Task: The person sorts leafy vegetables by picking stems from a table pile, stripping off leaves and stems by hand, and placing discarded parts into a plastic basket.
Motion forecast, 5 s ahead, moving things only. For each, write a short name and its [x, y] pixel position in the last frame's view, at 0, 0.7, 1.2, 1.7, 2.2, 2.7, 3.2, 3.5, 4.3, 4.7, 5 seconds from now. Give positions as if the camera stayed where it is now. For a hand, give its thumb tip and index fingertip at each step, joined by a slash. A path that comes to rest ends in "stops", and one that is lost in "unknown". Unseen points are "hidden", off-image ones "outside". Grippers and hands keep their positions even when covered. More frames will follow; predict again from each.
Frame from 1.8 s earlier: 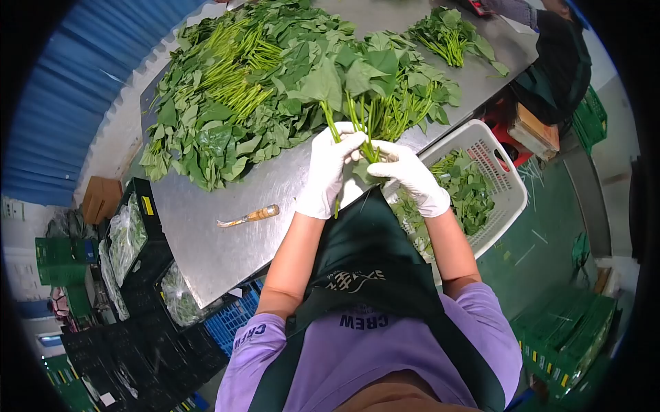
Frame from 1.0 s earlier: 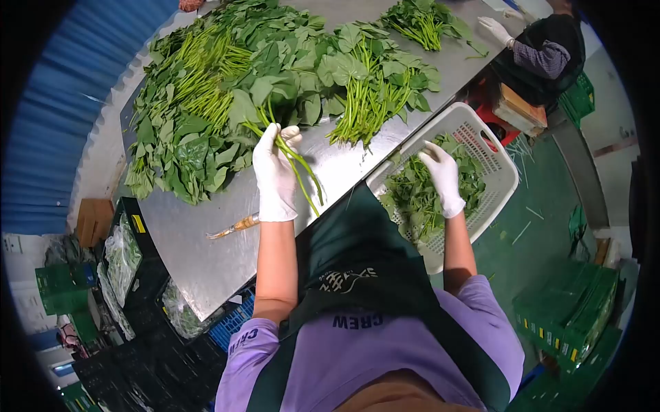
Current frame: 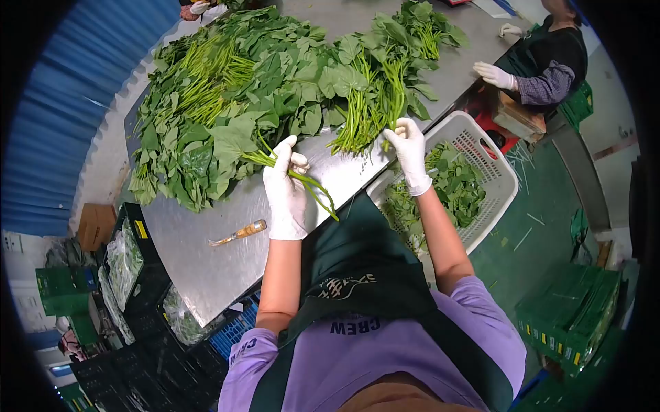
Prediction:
bunch of leafy green stems: [253, 151] [275, 121] [279, 118] [304, 122] [305, 122] [258, 121] [245, 130] [276, 128] [314, 127] [310, 110] [275, 116]
left hand: [284, 145]/[292, 139] [298, 122]/[307, 120] [309, 139]/[308, 132] [332, 148]/[332, 147] [339, 144]/[335, 142] [280, 129]/[284, 122] [277, 137]/[284, 130] [303, 136]/[310, 133] [342, 137]/[349, 132] [345, 128]/[339, 123] [307, 129]/[304, 121]
right hand: [386, 133]/[392, 128] [352, 178]/[351, 170] [337, 177]/[333, 165] [351, 141]/[343, 142] [403, 199]/[399, 181] [417, 184]/[425, 161] [401, 134]/[400, 141] [388, 134]/[397, 136] [392, 157]/[384, 156] [426, 159]/[418, 157] [402, 134]/[399, 136]

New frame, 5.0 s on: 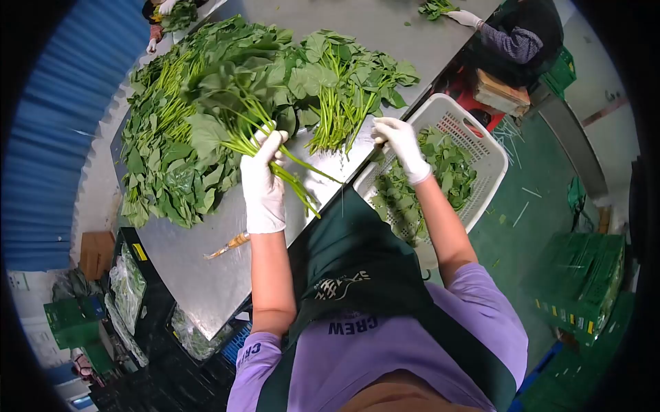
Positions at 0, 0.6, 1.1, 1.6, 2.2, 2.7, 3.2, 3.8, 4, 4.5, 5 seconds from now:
bunch of leafy green stems: [242, 126] [253, 139] [250, 144] [231, 155] [221, 170] [231, 154] [247, 135] [208, 150] [257, 139] [279, 134] [224, 161]
leafy green stem: hidden [393, 72] [454, 100] hidden hidden hidden hidden hidden hidden hidden hidden
left hand: [275, 134]/[272, 126] [282, 143]/[282, 138] [275, 144]/[277, 142] [256, 152]/[256, 149] [253, 164]/[253, 153] [259, 149]/[259, 139] [280, 143]/[276, 131] [238, 144]/[231, 139] [291, 142]/[286, 133] [310, 149]/[304, 139] [250, 154]/[253, 150]
right hand: [378, 125]/[375, 126] [384, 121]/[385, 121] [420, 127]/[416, 124] [353, 118]/[361, 127] [331, 102]/[339, 105] [310, 132]/[315, 130] [308, 161]/[316, 141] [455, 134]/[416, 128] [353, 154]/[350, 137] [330, 165]/[331, 162] [390, 127]/[382, 119]

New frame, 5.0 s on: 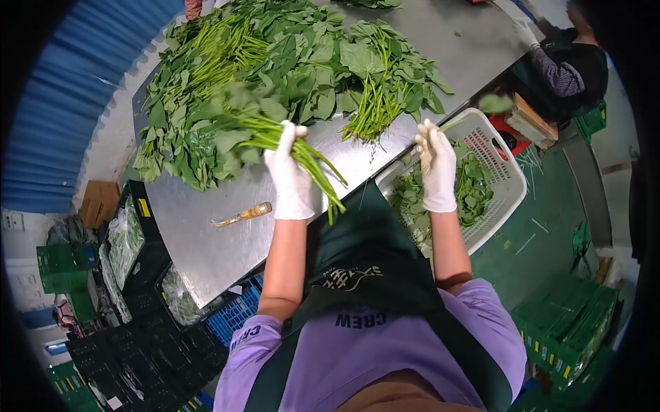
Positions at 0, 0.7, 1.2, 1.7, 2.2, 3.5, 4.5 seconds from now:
bunch of leafy green stems: [260, 129] [243, 145] [220, 152] [256, 110] [265, 105] [246, 113] [237, 108]
left hand: [289, 126]/[291, 123] [269, 134]/[273, 130] [245, 138]/[249, 139] [287, 112]/[285, 104] [296, 118]/[295, 109] [288, 112]/[286, 103] [281, 105]/[276, 103]
right hand: [431, 131]/[424, 121] [358, 115]/[370, 115] [331, 117]/[339, 115] [338, 158]/[344, 152] [364, 135]/[353, 142] [339, 129]/[348, 126] [429, 133]/[422, 130]

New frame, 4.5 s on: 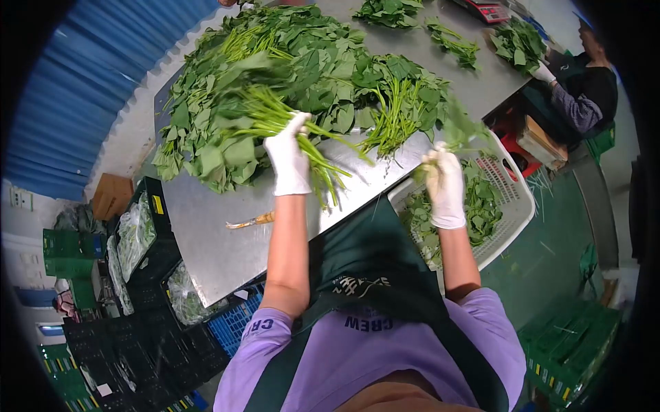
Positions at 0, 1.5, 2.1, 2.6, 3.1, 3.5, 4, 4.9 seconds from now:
bunch of leafy green stems: [263, 115] [271, 131] [249, 149] [249, 150] [259, 147] [252, 159] [264, 148] [314, 110]
left hand: [304, 116]/[300, 114] [306, 131]/[303, 124] [278, 146]/[273, 131] [284, 143]/[275, 138] [291, 144]/[286, 130] [289, 150]/[280, 139] [298, 139]/[291, 132] [346, 134]/[339, 133]
right hand: [440, 150]/[434, 147] [447, 152]/[440, 143] [367, 104]/[376, 109] [326, 134]/[331, 128] [430, 143]/[434, 136] [389, 104]/[395, 107] [371, 113]/[373, 113] [352, 199]/[356, 193]

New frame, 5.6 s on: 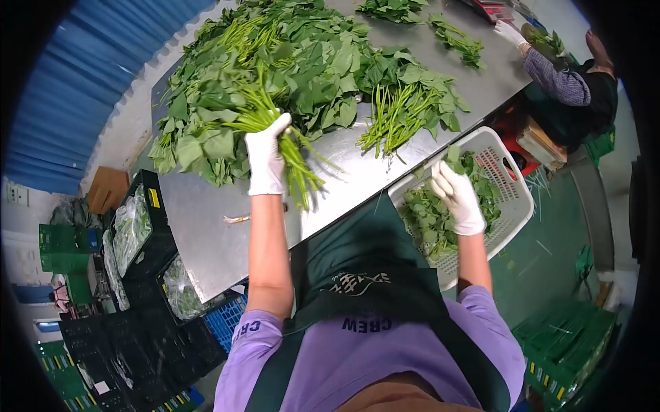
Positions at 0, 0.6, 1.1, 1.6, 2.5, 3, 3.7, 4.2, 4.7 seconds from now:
bunch of leafy green stems: [253, 111] [228, 140] [260, 136] [263, 139] [278, 125] [270, 127] [228, 162] [236, 165] [253, 140]
left hand: [289, 116]/[280, 112] [281, 130]/[270, 122] [301, 132]/[291, 125] [307, 125]/[295, 122] [319, 138]/[315, 126] [317, 128]/[307, 117] [268, 156]/[260, 141] [270, 155]/[264, 148] [293, 136]/[283, 130]
right hand: [444, 164]/[438, 171] [373, 117]/[385, 117] [350, 111]/[354, 113] [352, 114]/[358, 111] [332, 152]/[324, 156] [444, 156]/[436, 151] [363, 128]/[370, 138] [338, 115]/[346, 112] [322, 149]/[329, 146]

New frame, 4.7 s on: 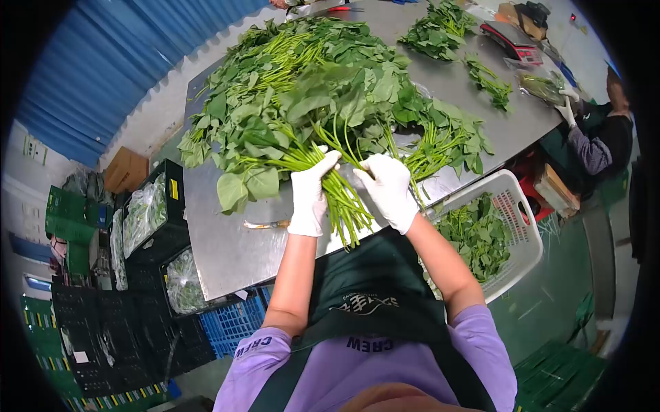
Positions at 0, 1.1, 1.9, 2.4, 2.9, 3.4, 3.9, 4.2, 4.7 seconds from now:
bunch of leafy green stems: [295, 152] [297, 149] [295, 157] [288, 167] [291, 192] [299, 178] [293, 182] [312, 173] [342, 168]
long leafy green stem: hidden hidden hidden [388, 152] [388, 152] [388, 152] [392, 149] [400, 136] [374, 165]
left hand: [334, 156]/[324, 148] [336, 160]/[332, 150] [335, 158]/[332, 155] [331, 175]/[320, 168] [332, 194]/[326, 180] [333, 181]/[337, 170] [322, 181]/[324, 175] [350, 179]/[351, 170] [386, 183]/[382, 171]
right hand: [358, 172]/[365, 170] [433, 182]/[419, 177] [390, 190]/[388, 188] [454, 250]/[460, 234] [340, 239]/[350, 202] [346, 238]/[355, 204] [417, 196]/[418, 201] [414, 199]/[403, 208] [419, 216]/[408, 220]

